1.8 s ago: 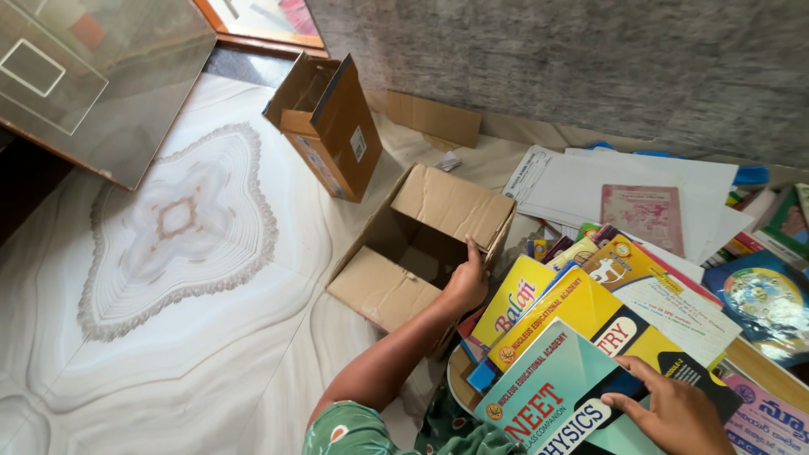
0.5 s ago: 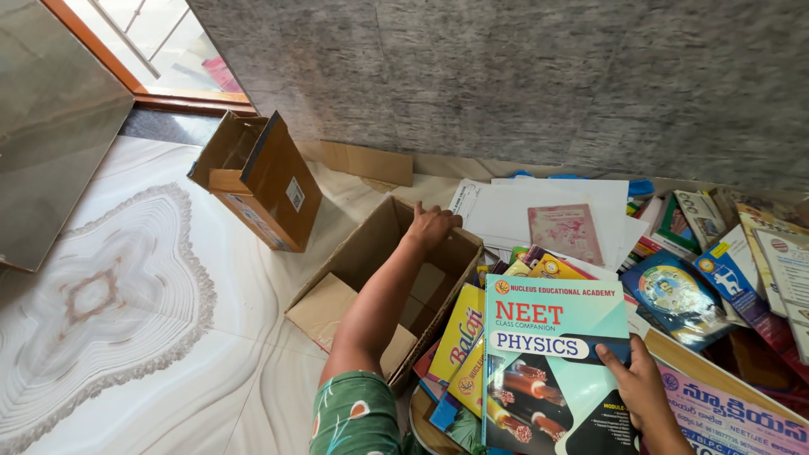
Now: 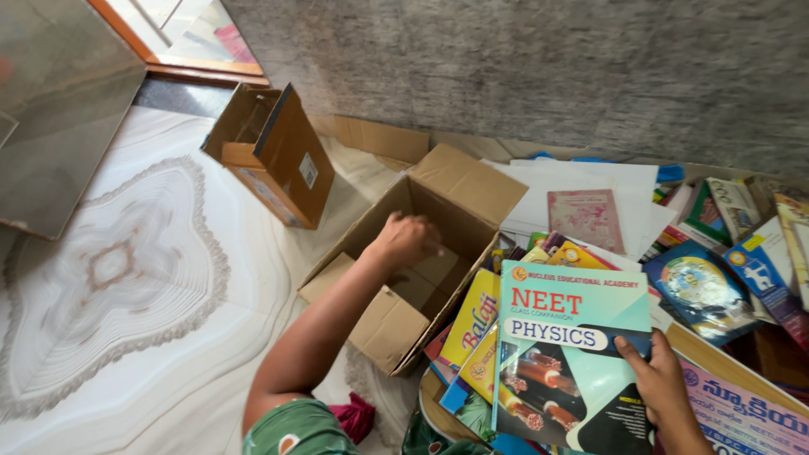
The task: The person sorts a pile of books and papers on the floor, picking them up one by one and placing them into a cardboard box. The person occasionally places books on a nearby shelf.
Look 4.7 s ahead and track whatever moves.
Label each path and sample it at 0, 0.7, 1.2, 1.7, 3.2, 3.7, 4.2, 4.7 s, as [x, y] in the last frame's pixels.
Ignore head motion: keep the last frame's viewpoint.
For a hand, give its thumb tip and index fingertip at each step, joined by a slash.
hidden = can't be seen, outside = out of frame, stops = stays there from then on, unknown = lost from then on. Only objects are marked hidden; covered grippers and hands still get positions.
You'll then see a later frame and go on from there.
large open cardboard box: [407, 265] [397, 278] [378, 313] [369, 326] stops
teal NEET Physics book: [573, 356] [568, 363] [577, 344] [453, 311] [393, 314] [397, 316] [400, 316] [402, 324]
left hand: [433, 259]/[441, 246] [338, 387]/[348, 353] [368, 436]/[369, 437] [365, 370]/[382, 334] [363, 336]/[345, 326] [375, 339]/[363, 330] [392, 353]/[387, 344] [396, 316]/[381, 317]
right hand: [619, 339]/[624, 330] [622, 347]/[627, 335] [635, 334]/[643, 326] [541, 307]/[555, 278] [464, 303]/[470, 253] [482, 330]/[451, 304] [481, 333]/[449, 308] [500, 284]/[504, 243]

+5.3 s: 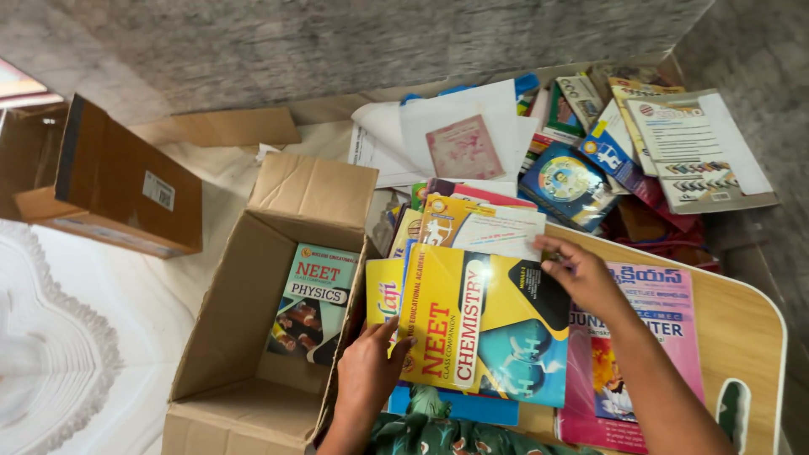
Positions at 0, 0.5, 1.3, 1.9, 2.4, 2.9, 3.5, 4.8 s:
yellow NEET Chemistry book: [487, 325] [493, 327] [491, 320] [372, 248] [281, 267] [289, 257] [298, 282] [327, 282]
left hand: [409, 337]/[393, 316] [414, 352]/[390, 333] [419, 345]/[412, 305] [337, 289]/[316, 255] [232, 271]/[218, 244] [233, 271]/[219, 245] [256, 293]/[251, 270] [342, 322]/[365, 310]
right hand: [542, 266]/[535, 240] [512, 285]/[529, 250] [522, 270]/[526, 253] [474, 231]/[468, 203] [377, 225]/[378, 170] [370, 236]/[374, 196] [392, 249]/[388, 206] [394, 259]/[384, 225]

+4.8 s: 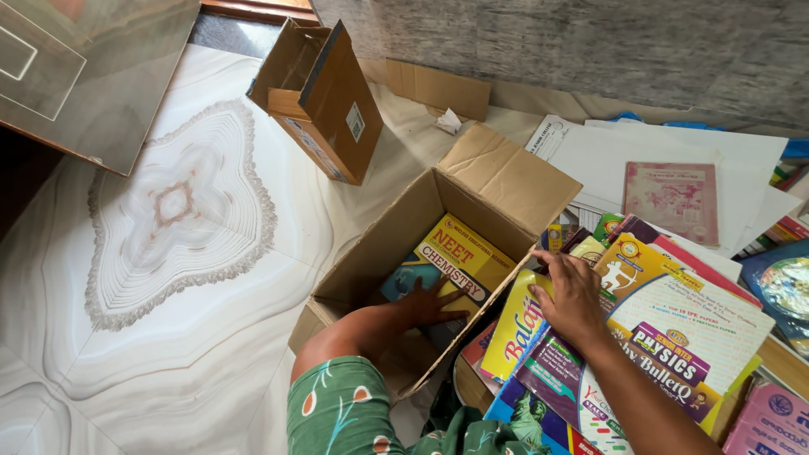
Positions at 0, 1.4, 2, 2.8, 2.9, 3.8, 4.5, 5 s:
yellow NEET Chemistry book: [445, 276] [421, 278] stops
Physics Baby Bullet-Q book: [651, 348] [650, 384] [654, 386] [591, 396] [592, 398] [668, 361] stops
bunch of colourful Telugu booklets: outside outside outside outside outside [796, 211] [765, 207] [758, 208]
left hand: [439, 318]/[466, 317] [561, 388]/[559, 342] [521, 347]/[509, 301] [546, 337]/[542, 283] [566, 342]/[566, 283] [738, 240]/[738, 224] [763, 218]/[735, 218] [749, 211]/[738, 216]
right hand: [531, 288]/[538, 252] [702, 412]/[756, 383] [732, 428]/[780, 403] [645, 436]/[698, 400] [642, 437]/[698, 400] [772, 339]/[786, 315] outside outside

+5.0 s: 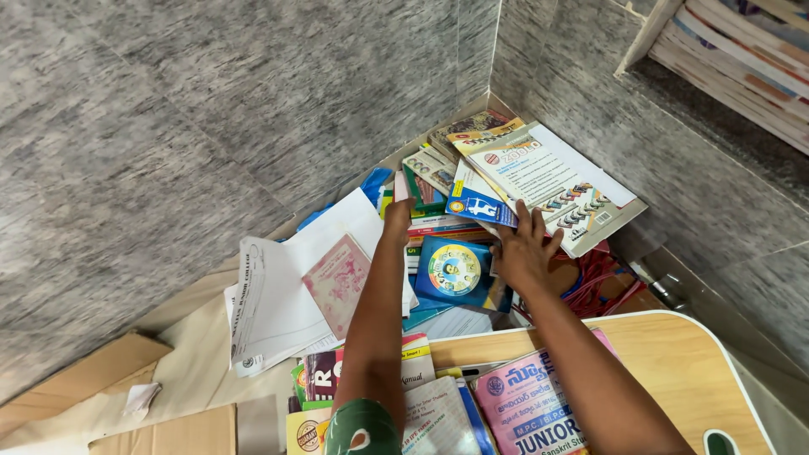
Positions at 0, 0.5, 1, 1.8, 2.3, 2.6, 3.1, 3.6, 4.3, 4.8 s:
bunch of colourful Telugu booklets: [420, 190] [418, 189] [417, 175] outside outside outside outside outside outside outside
single colourful Telugu booklet: hidden hidden hidden [397, 431] outside stops
left hand: [417, 198]/[418, 202] [427, 197]/[415, 201] [438, 187]/[428, 182] outside outside outside outside outside outside [372, 453]/[356, 439]
right hand: [496, 251]/[498, 224] [490, 255]/[497, 222] [493, 243]/[494, 216] [510, 416]/[496, 377] outside/[543, 444] outside outside outside/[529, 437] outside/[543, 437] [481, 440]/[474, 419]

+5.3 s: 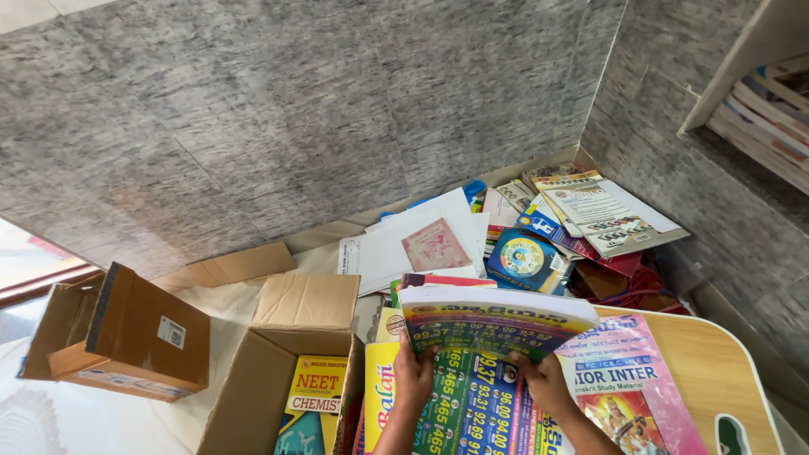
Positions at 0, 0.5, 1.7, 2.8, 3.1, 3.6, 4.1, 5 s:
bunch of colourful Telugu booklets: [493, 322] [493, 313] [406, 313] [303, 402] [292, 411] [343, 408] [343, 391] [330, 400]
left hand: [432, 348]/[413, 327] [436, 349]/[421, 334] [346, 370]/[331, 341] [262, 422]/[253, 402] [264, 424]/[254, 404] [318, 426]/[310, 420] [308, 430]/[299, 414] outside/[361, 416]
right hand: [514, 354]/[506, 354] [516, 350]/[515, 341] [471, 357]/[465, 318] [338, 374]/[336, 322] [381, 341]/[377, 296] [393, 346]/[386, 318] [393, 344]/[385, 326] [393, 353]/[387, 338]

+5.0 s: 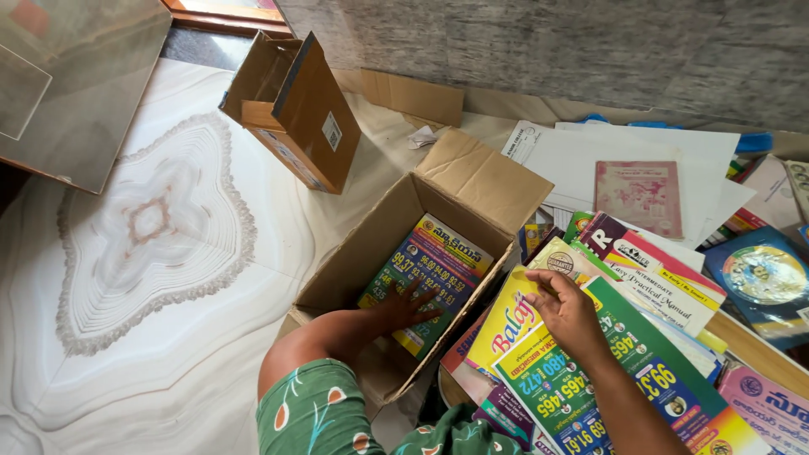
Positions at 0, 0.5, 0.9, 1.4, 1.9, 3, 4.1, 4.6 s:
bunch of colourful Telugu booklets: [425, 283] [430, 283] [428, 285] [428, 287] [423, 288] [447, 281] stops
left hand: [392, 338]/[443, 311] [421, 325]/[455, 274] [442, 315]/[461, 247] [438, 316]/[463, 249] [441, 311]/[467, 244] [752, 372]/[785, 324] [808, 369]/outside outside
right hand: [529, 295]/[528, 276] [532, 294]/[531, 277] [536, 297]/[533, 279] [536, 296]/[533, 279] [523, 300]/[522, 281] outside [721, 314]/outside [756, 317]/outside

